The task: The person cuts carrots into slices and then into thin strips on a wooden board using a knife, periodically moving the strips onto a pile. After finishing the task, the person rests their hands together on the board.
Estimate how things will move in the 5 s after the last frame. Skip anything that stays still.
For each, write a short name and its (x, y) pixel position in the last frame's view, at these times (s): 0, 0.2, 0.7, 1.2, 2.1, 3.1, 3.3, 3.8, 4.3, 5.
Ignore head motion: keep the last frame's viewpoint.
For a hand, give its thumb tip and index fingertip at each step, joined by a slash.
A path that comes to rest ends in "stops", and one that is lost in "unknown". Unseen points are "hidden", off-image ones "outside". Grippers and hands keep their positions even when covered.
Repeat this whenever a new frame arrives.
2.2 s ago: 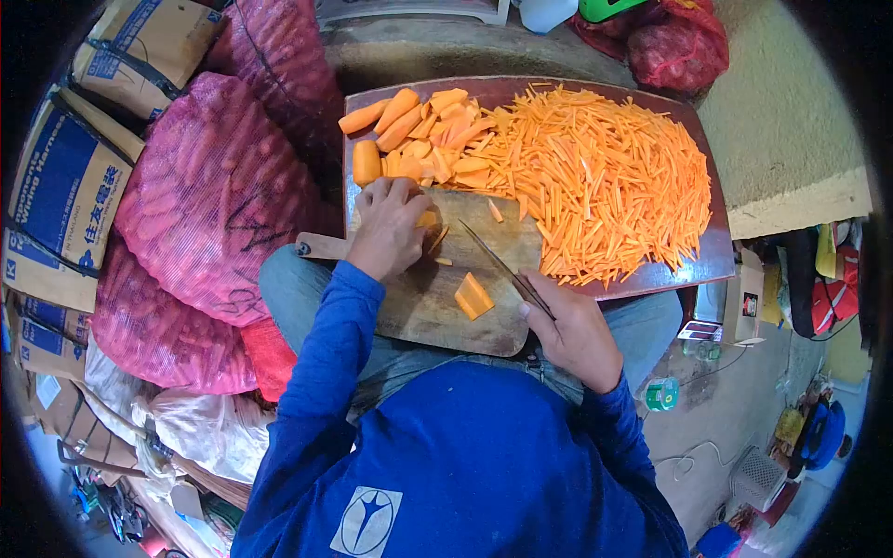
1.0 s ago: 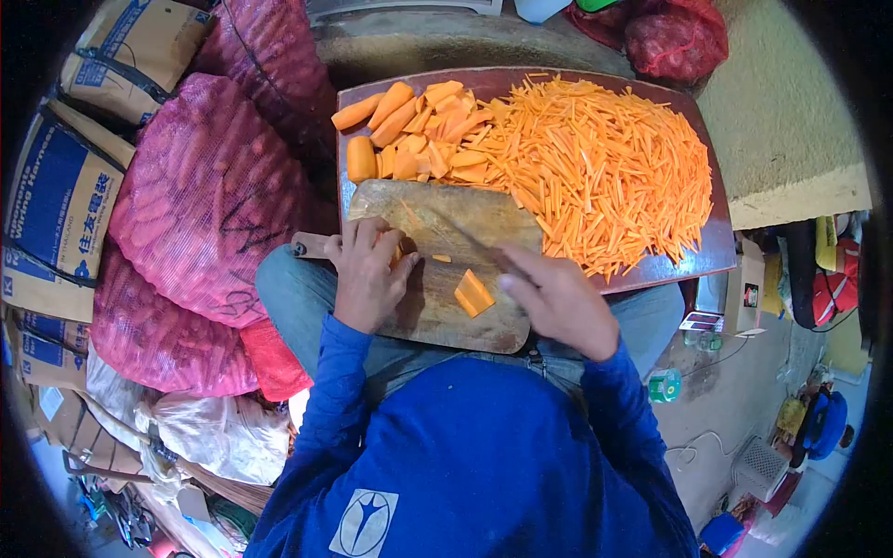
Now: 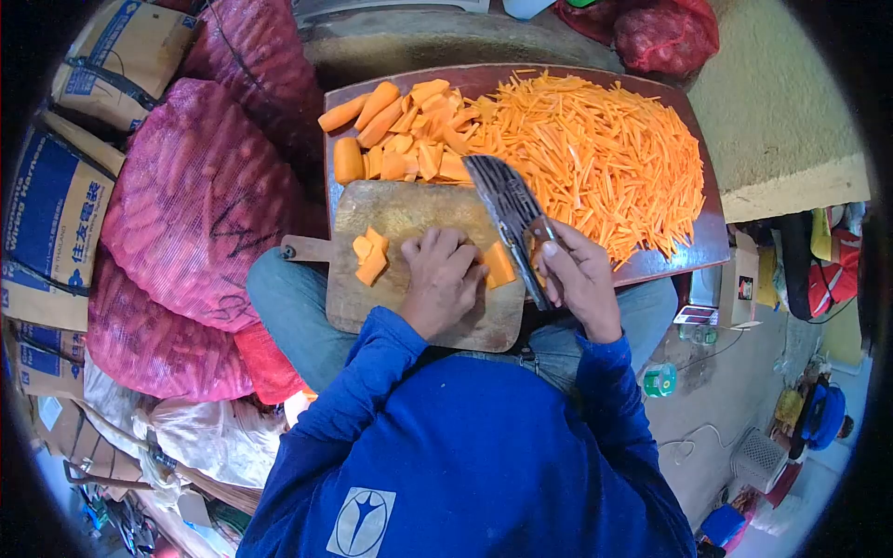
cleaver knife with wooden handle: (509, 220) (526, 224) (498, 250) (539, 201) (500, 282) (471, 257) (475, 262) (479, 274) (466, 268) (468, 277)
stack of broad carrot slices: (498, 265) (497, 266) (458, 311) (471, 283) (483, 272) (471, 261) (474, 262) (469, 259) stops
left hand: (483, 275)/(478, 256) (489, 295)/(488, 267) (463, 331)/(461, 297) (474, 303)/(474, 275) (478, 297)/(476, 268) (468, 294)/(472, 264) (464, 292)/(467, 263) (461, 292)/(465, 266) (459, 291)/(464, 269) (455, 292)/(458, 272)
right hand: (545, 243)/(532, 223) (555, 247)/(544, 226) (531, 284)/(521, 255) (561, 234)/(561, 210) (520, 328)/(521, 287) (489, 304)/(490, 267) (491, 309)/(490, 270) (498, 318)/(498, 280) (487, 316)/(486, 276) (488, 326)/(488, 288)

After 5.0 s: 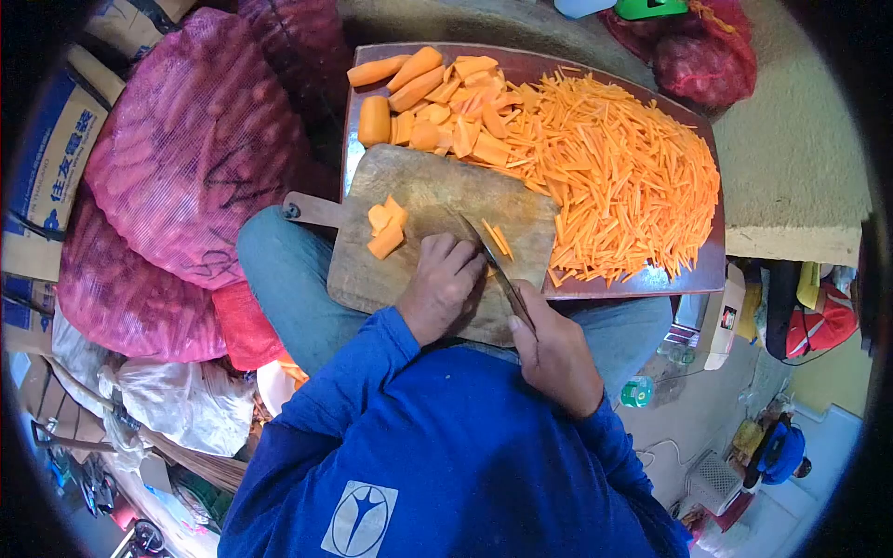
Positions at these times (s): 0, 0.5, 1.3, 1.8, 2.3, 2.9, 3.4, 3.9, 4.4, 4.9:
cleaver knife with wooden handle: (497, 268) (486, 259) (538, 246) (514, 291) (530, 233) (509, 273) (489, 262) (477, 251) (484, 255) (489, 262)
stack of broad carrot slices: (493, 251) (493, 252) (494, 255) (496, 252) (541, 207) stops
oblong carrot slice: (385, 241) (385, 241) (395, 238) (401, 235) (413, 252) (482, 263) (486, 262) (479, 253) (481, 257) (482, 265)
left hand: (474, 280)/(481, 260) (473, 283)/(483, 259) (441, 260)/(444, 240) (404, 250)/(403, 228) (422, 270)/(418, 248) (479, 289)/(487, 269) (483, 289)/(492, 269) (478, 294)/(488, 272) (471, 295)/(481, 272) (469, 294)/(479, 271)
right hand: (511, 322)/(516, 283) (502, 309)/(505, 269) (552, 297)/(556, 261) (542, 331)/(543, 293) (544, 279)/(547, 244) (528, 315)/(526, 278) (508, 312)/(512, 278) (503, 304)/(501, 274) (504, 305)/(505, 277) (512, 314)/(509, 278)

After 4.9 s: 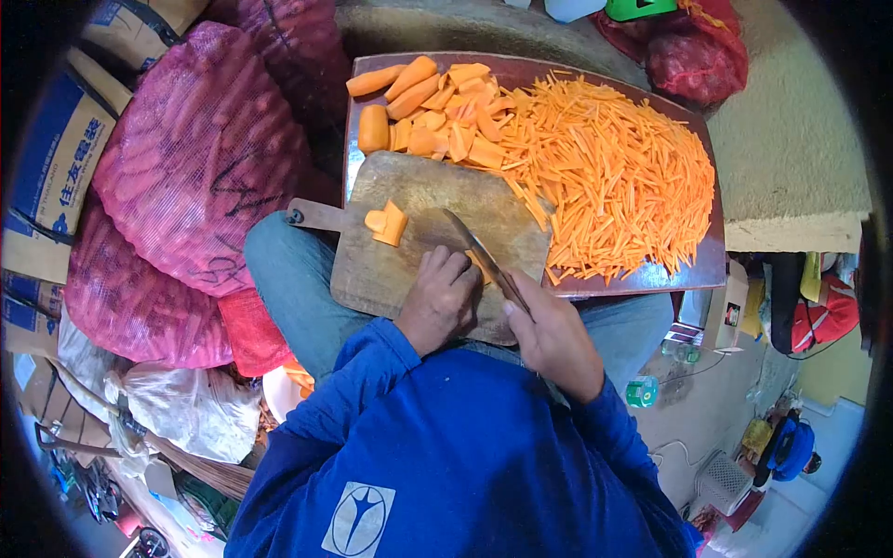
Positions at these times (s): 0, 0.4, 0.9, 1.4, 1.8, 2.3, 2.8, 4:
cleaver knife with wooden handle: (486, 259) (486, 262) (484, 270) (495, 274) (530, 236) (503, 258) (506, 260) (503, 289)
oblong carrot slice: (480, 265) (481, 256) (480, 256) (484, 275) (527, 211) stops
small rounded carrot slice: (375, 220) (375, 220) (375, 220) (375, 220) (377, 214) (378, 206) (379, 181) (478, 252)
left hand: (468, 294)/(477, 270) (469, 294)/(477, 269) (468, 294)/(474, 272) (420, 258)/(423, 240) (395, 239)/(383, 208) (386, 215)/(382, 198) (377, 187)/(382, 170) (466, 282)/(476, 257)
right hand: (509, 310)/(505, 276) (504, 311)/(503, 277) (500, 317)/(501, 282) (525, 318)/(523, 285) (542, 279)/(543, 253) (520, 302)/(521, 271) (522, 299)/(522, 269) (525, 349)/(529, 308)

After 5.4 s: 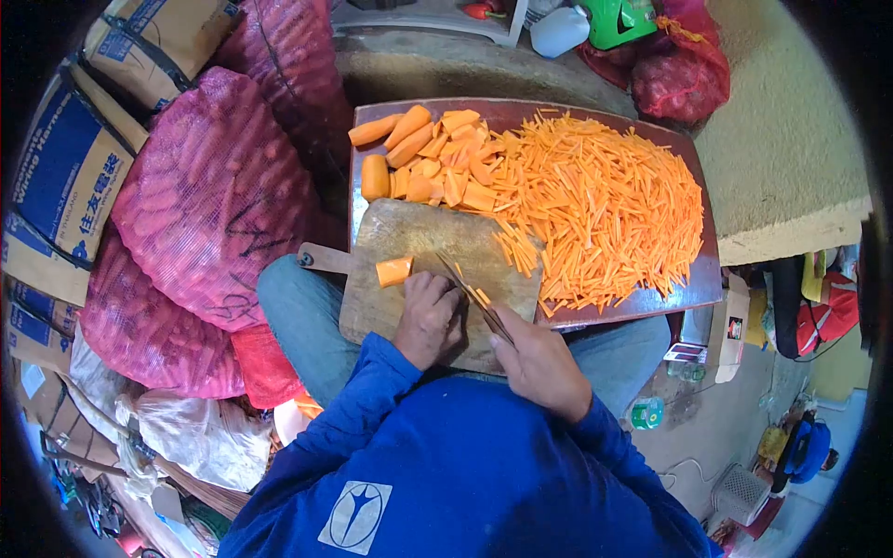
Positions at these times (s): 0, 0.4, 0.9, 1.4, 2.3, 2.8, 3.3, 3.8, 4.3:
cleaver knife with wooden handle: (476, 300) (486, 300) (525, 274) (507, 308) (474, 299) (463, 291) (466, 296) (472, 308) (473, 310)
small rounded carrot slice: (473, 290) (474, 297) (518, 243) (521, 252) hidden hidden hidden hidden hidden
rectangular carrot slice: (393, 271) (393, 271) (416, 278) (466, 303) (474, 291) (471, 286) (472, 289) stops
left hand: (458, 310)/(464, 294) (448, 308)/(450, 292) (424, 288)/(415, 267) (448, 318)/(453, 301) (459, 319)/(469, 292) (454, 322)/(468, 295) (448, 322)/(462, 290) (446, 326)/(457, 294) (448, 321)/(454, 297)
right hand: (494, 343)/(493, 307) (505, 346)/(505, 308) (545, 315)/(542, 287) (525, 348)/(522, 320) (495, 349)/(496, 314) (487, 346)/(487, 306) (485, 342)/(486, 303) (490, 356)/(492, 319) (494, 355)/(494, 322)

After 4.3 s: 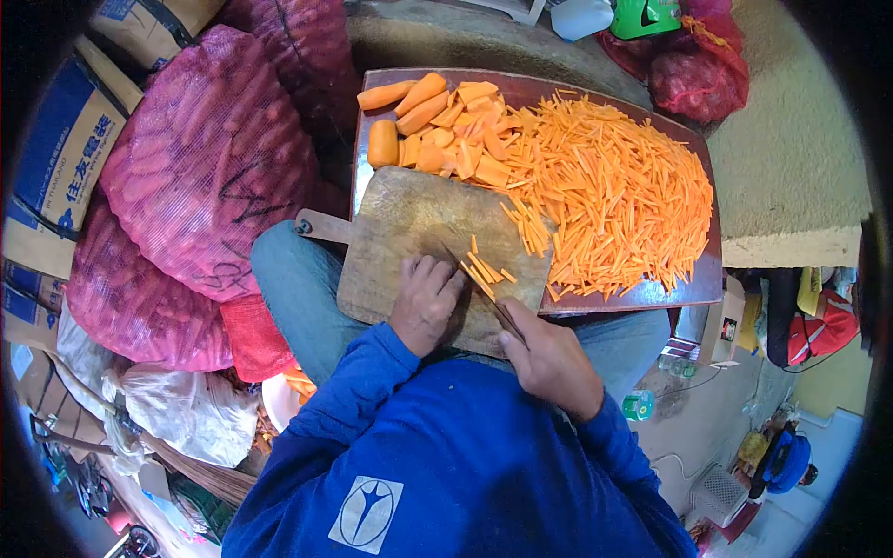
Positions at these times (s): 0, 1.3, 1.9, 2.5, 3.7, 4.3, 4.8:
cleaver knife with wooden handle: (483, 290) (467, 266) (465, 273) (482, 278) (597, 213) (540, 266) (504, 281)
left hand: (453, 299)/(461, 274) (455, 294)/(458, 275) (453, 295)/(456, 277) (459, 279)/(455, 269) (442, 272)/(438, 259) (532, 267)/(541, 210) (482, 171)/(482, 143)
right hand: (503, 338)/(504, 303) (484, 312)/(487, 283) (485, 318)/(487, 287) (503, 328)/(503, 293) (605, 244)/(615, 209) (552, 315)/(556, 297) (524, 333)/(535, 310)

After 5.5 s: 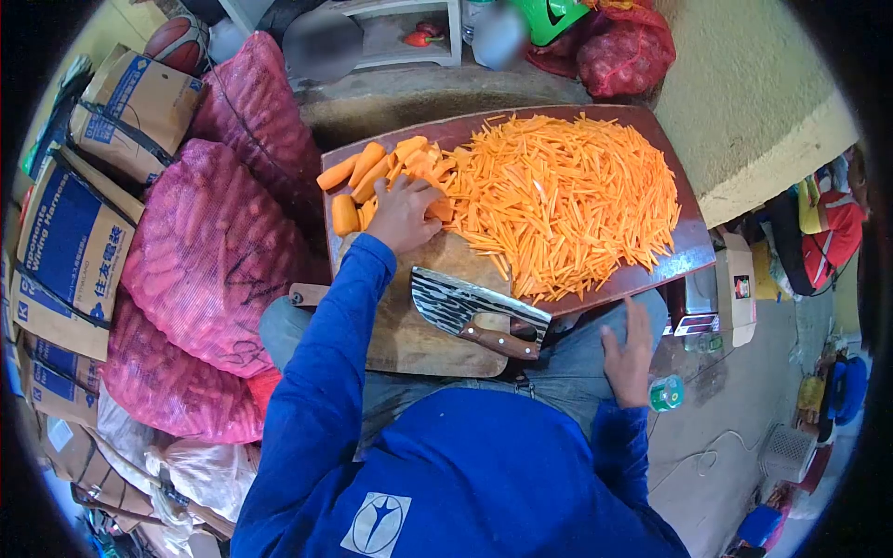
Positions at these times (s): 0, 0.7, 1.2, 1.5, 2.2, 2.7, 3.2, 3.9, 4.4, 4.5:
cleaver knife with wooden handle: (474, 312) (474, 312) (474, 312) (474, 312) (474, 312) (466, 305) (466, 303) (533, 189) (597, 178) (593, 191)
small carrot slice: hidden hidden hidden hidden (447, 154) (411, 311) (423, 321) (442, 315) stops
left hand: (431, 223)/(438, 199) (433, 219)/(435, 192) (453, 181)/(455, 152) (459, 174)/(467, 146) (454, 162)/(458, 148) (405, 311)/(399, 289) (418, 330)/(409, 306) (438, 325)/(434, 308) stops
right hand: (599, 332)/(616, 303) (611, 323)/(638, 295) (611, 322)/(633, 297) (612, 321)/(633, 298) (616, 321)/(633, 299) (496, 370)/(479, 332) (499, 344)/(481, 303) (544, 221)/(549, 193) (627, 186)/(597, 182) (625, 203)/(594, 199)

